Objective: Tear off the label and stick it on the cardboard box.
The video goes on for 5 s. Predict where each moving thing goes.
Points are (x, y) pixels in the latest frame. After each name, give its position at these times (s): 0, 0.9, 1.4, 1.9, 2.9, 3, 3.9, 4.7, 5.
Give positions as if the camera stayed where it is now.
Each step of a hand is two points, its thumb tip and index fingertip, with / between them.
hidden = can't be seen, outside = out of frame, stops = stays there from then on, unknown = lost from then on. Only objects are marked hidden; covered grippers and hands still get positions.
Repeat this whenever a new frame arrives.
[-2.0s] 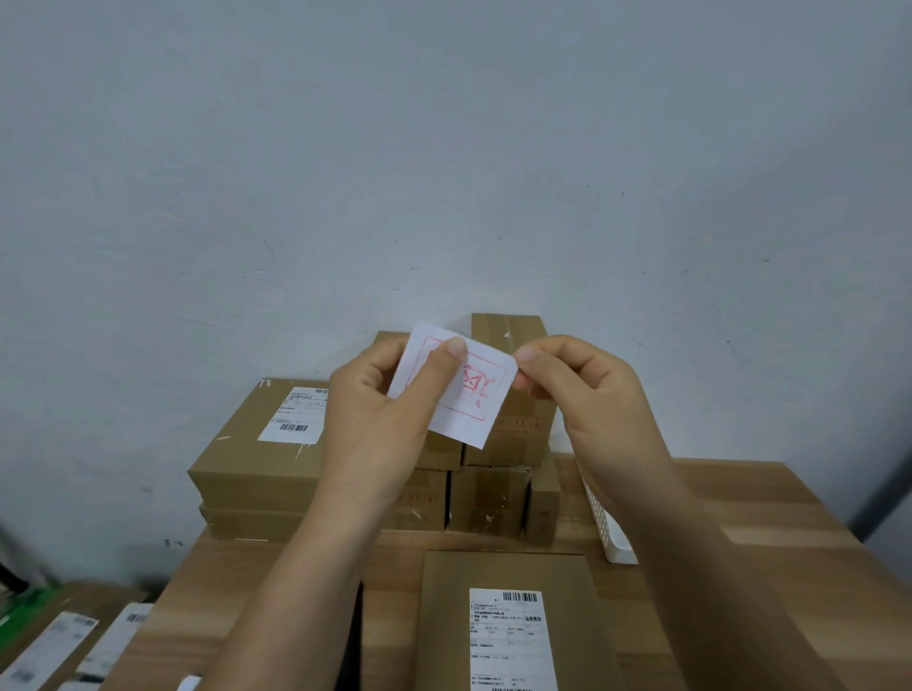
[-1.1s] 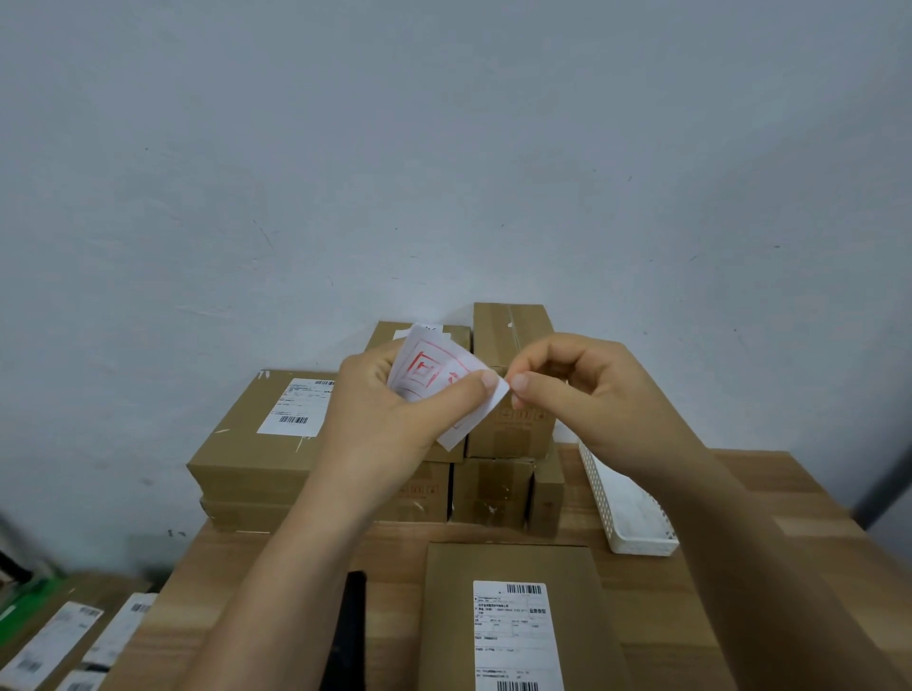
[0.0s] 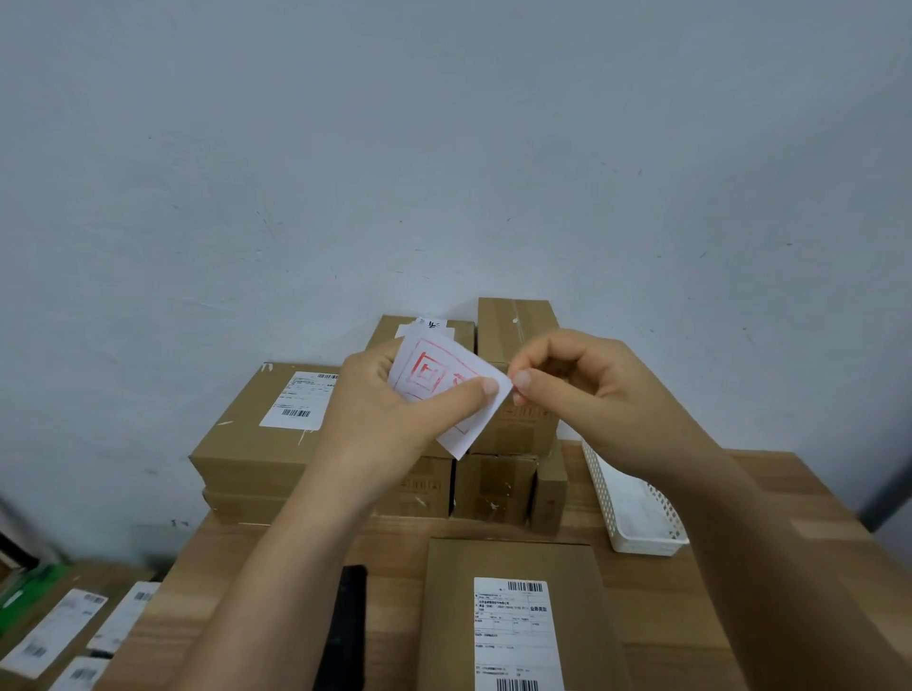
white label with red stamp: (449, 388) (504, 337) (504, 349) (519, 423) (532, 507) (559, 511) (572, 504) (520, 585) (477, 604)
clear label backing film: hidden hidden hidden (536, 410) hidden hidden (644, 502) hidden hidden
left hand: (489, 373)/(466, 360) (485, 363)/(499, 352) (487, 378)/(498, 362) (482, 390)/(494, 398) (517, 503)/(525, 514) (532, 505)/(540, 513) (543, 511)/(545, 515) (486, 613)/(489, 574) (442, 596)/(443, 593)
right hand: (512, 372)/(506, 388) (508, 367)/(489, 374) (492, 377)/(487, 383) (542, 408)/(534, 422) (625, 529)/(619, 530) (600, 526)/(594, 522) (638, 508)/(644, 487) (532, 573)/(533, 574) (502, 587)/(503, 569)

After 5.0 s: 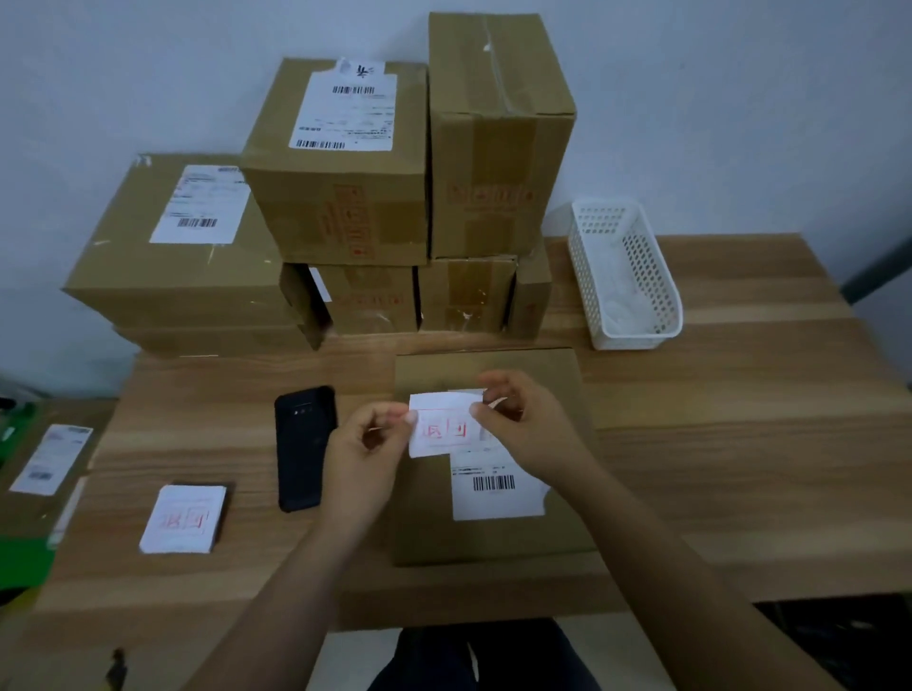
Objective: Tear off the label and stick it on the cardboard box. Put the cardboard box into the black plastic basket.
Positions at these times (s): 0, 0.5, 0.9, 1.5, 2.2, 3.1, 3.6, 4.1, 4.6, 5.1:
white label with red stamp: (447, 423) (422, 379) (420, 373) (418, 373) (421, 381) outside hidden hidden hidden outside
cardboard box with torn shipping label: (494, 459) (494, 459) (494, 459) (494, 459) (493, 454) outside outside outside outside outside
left hand: (409, 415)/(410, 412) (389, 374)/(390, 376) (393, 367)/(392, 370) (423, 393)/(397, 351) (431, 487)/(404, 429) outside outside outside unknown
right hand: (475, 402)/(476, 383) (448, 367)/(455, 383) (444, 365)/(457, 375) (441, 395)/(441, 353) (533, 502)/(601, 431) outside unknown

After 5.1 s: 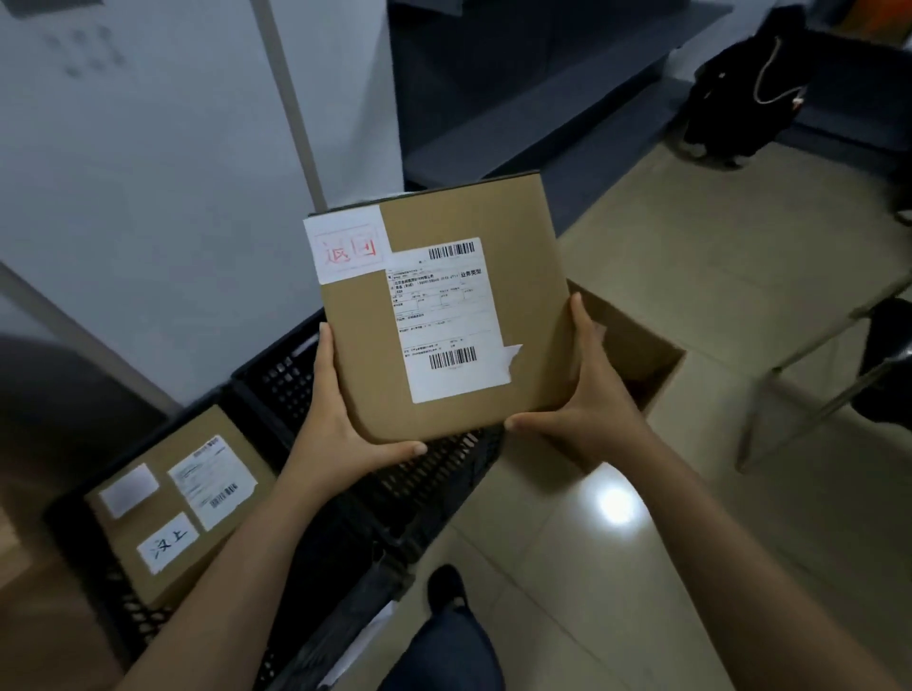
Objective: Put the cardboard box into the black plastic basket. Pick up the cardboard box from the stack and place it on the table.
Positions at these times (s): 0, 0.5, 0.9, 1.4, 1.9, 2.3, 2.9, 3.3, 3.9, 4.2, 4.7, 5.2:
white label with red stamp: (348, 244) (272, 205) (284, 281) (304, 371) (301, 387) (309, 392) (311, 382) (311, 382) hidden hidden hidden hidden
cardboard box with torn shipping label: (445, 311) (359, 274) (356, 324) (367, 402) (358, 410) (367, 415) (357, 421) (357, 421) (357, 421) hidden hidden hidden
left hand: (429, 454)/(324, 320) (381, 356)/(266, 282) (395, 370)/(288, 347) (388, 428)/(303, 419) (377, 438)/(312, 423) (378, 446)/(325, 427) (370, 426)/(339, 414) (360, 390)/(334, 378) (167, 582)/(29, 592) unknown
right hand: (506, 422)/(581, 288) (434, 312)/(450, 213) (426, 325)/(410, 253) (415, 404)/(394, 341) (394, 416)/(380, 364) (397, 422)/(384, 373) (394, 403)/(378, 382) (367, 357)/(342, 343) (171, 486)/(73, 488) unknown

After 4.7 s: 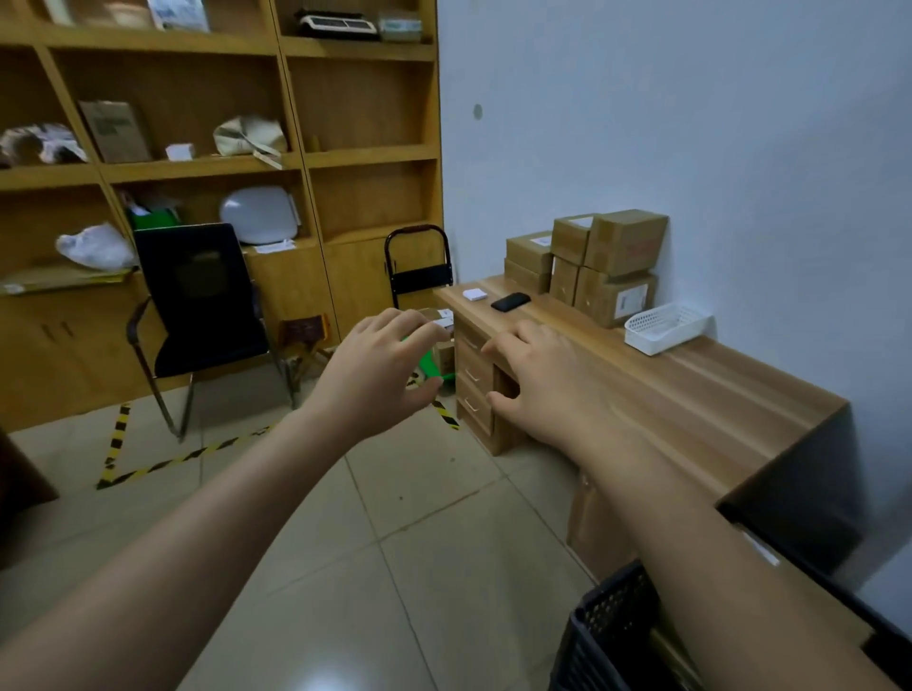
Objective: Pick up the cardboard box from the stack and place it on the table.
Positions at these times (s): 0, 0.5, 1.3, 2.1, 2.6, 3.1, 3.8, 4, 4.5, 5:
cardboard box with white scuffs: (529, 252) (529, 252) (529, 252) (529, 252) (529, 252) (535, 247) (511, 208) (506, 197) (535, 206) (547, 266)
left hand: (439, 381)/(441, 339) (436, 262)/(437, 239) (462, 211)/(466, 198) (497, 223)/(502, 216) (508, 245)/(519, 230) (505, 251)/(517, 236) (481, 227)/(477, 204) (474, 221)/(468, 197) (490, 229)/(494, 198) (499, 268)/(512, 248)
right hand: (487, 387)/(482, 351) (462, 263)/(459, 240) (480, 213)/(483, 199) (511, 225)/(519, 216) (524, 251)/(540, 246) (515, 258)/(540, 257) (492, 229)/(524, 215) (488, 225)/(521, 209) (502, 235)/(535, 221) (515, 287)/(552, 280)

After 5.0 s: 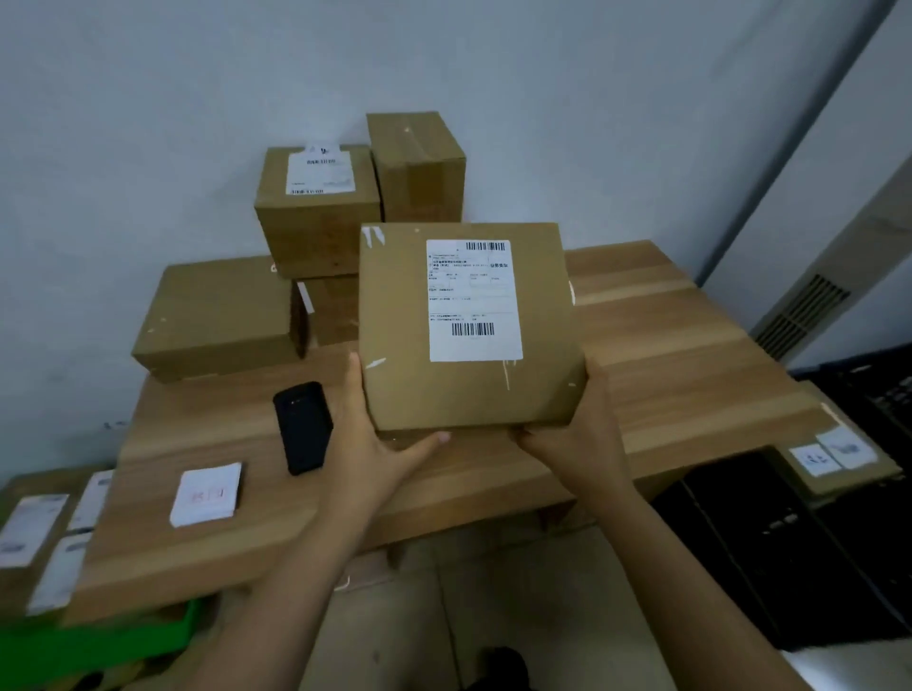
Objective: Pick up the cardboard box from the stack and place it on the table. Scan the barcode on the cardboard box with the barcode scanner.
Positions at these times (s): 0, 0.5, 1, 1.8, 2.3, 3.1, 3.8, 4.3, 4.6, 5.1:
cardboard box with white scuffs: (467, 325) (459, 409) stops
black handheld barcode scanner: (304, 426) (304, 426) (304, 426) (304, 426) (298, 423) (364, 301) (493, 314) (501, 287) (496, 284) (498, 280)
left hand: (452, 435)/(349, 349) (463, 488)/(386, 439) (460, 473)/(406, 416) (247, 436)/(231, 401) (231, 463)/(231, 429) (310, 334)/(308, 302) (429, 376)/(417, 350) (440, 382)/(428, 351) (433, 389)/(422, 353) (431, 380)/(420, 348)
right hand: (510, 430)/(578, 353) (507, 480)/(545, 410) (511, 449)/(528, 397) (298, 413)/(309, 377) (270, 435)/(321, 409) (356, 333)/(390, 289) (510, 343)/(479, 293) (503, 308)/(463, 302) (499, 306)/(463, 303) (500, 302)/(473, 300)

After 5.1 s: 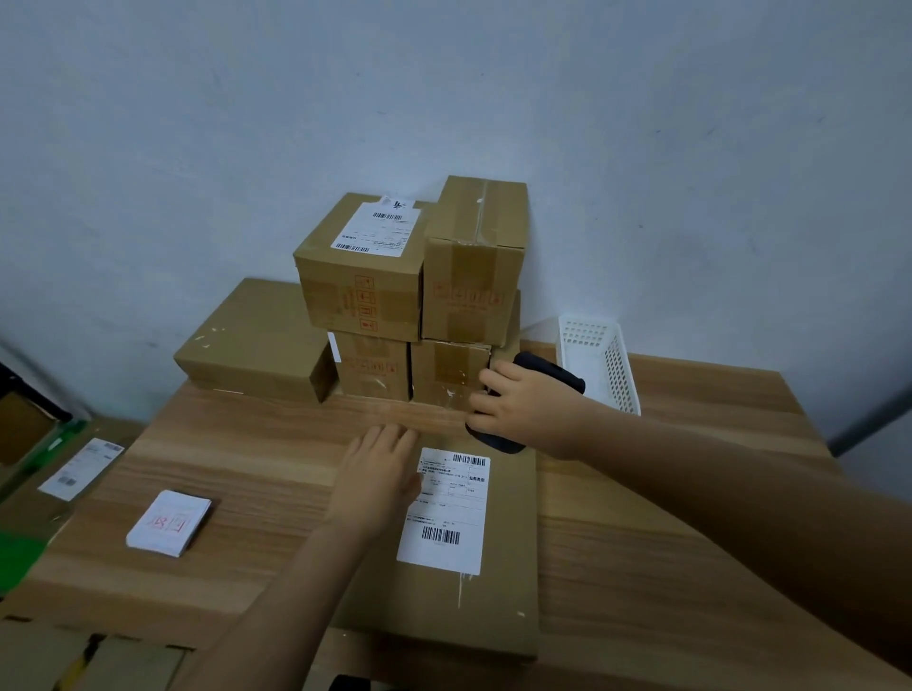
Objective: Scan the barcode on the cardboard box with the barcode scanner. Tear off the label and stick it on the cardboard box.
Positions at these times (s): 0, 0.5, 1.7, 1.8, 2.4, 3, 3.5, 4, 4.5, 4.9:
black handheld barcode scanner: (523, 400) (457, 435) (275, 492) (269, 487) (277, 498) stops
white label with red stamp: (168, 521) (168, 521) (168, 521) (168, 521) (168, 521) (166, 518) (178, 514) (172, 462) (140, 285) (126, 208)
left hand: (413, 491)/(413, 449) (378, 477)/(377, 443) (147, 516)/(161, 494) (148, 514)/(162, 490) (162, 532)/(173, 492) (162, 524)/(172, 488) (164, 521)/(173, 487) (158, 461)/(162, 458) (126, 284)/(139, 296) (120, 224)/(138, 233)
right hand: (518, 427)/(485, 416) (457, 473)/(445, 390) (225, 497)/(286, 458) (211, 495)/(272, 450) (191, 495)/(199, 501) (177, 506)/(188, 499) (196, 496)/(191, 518) (193, 451)/(192, 459) (181, 288)/(177, 292) (166, 238)/(166, 250)

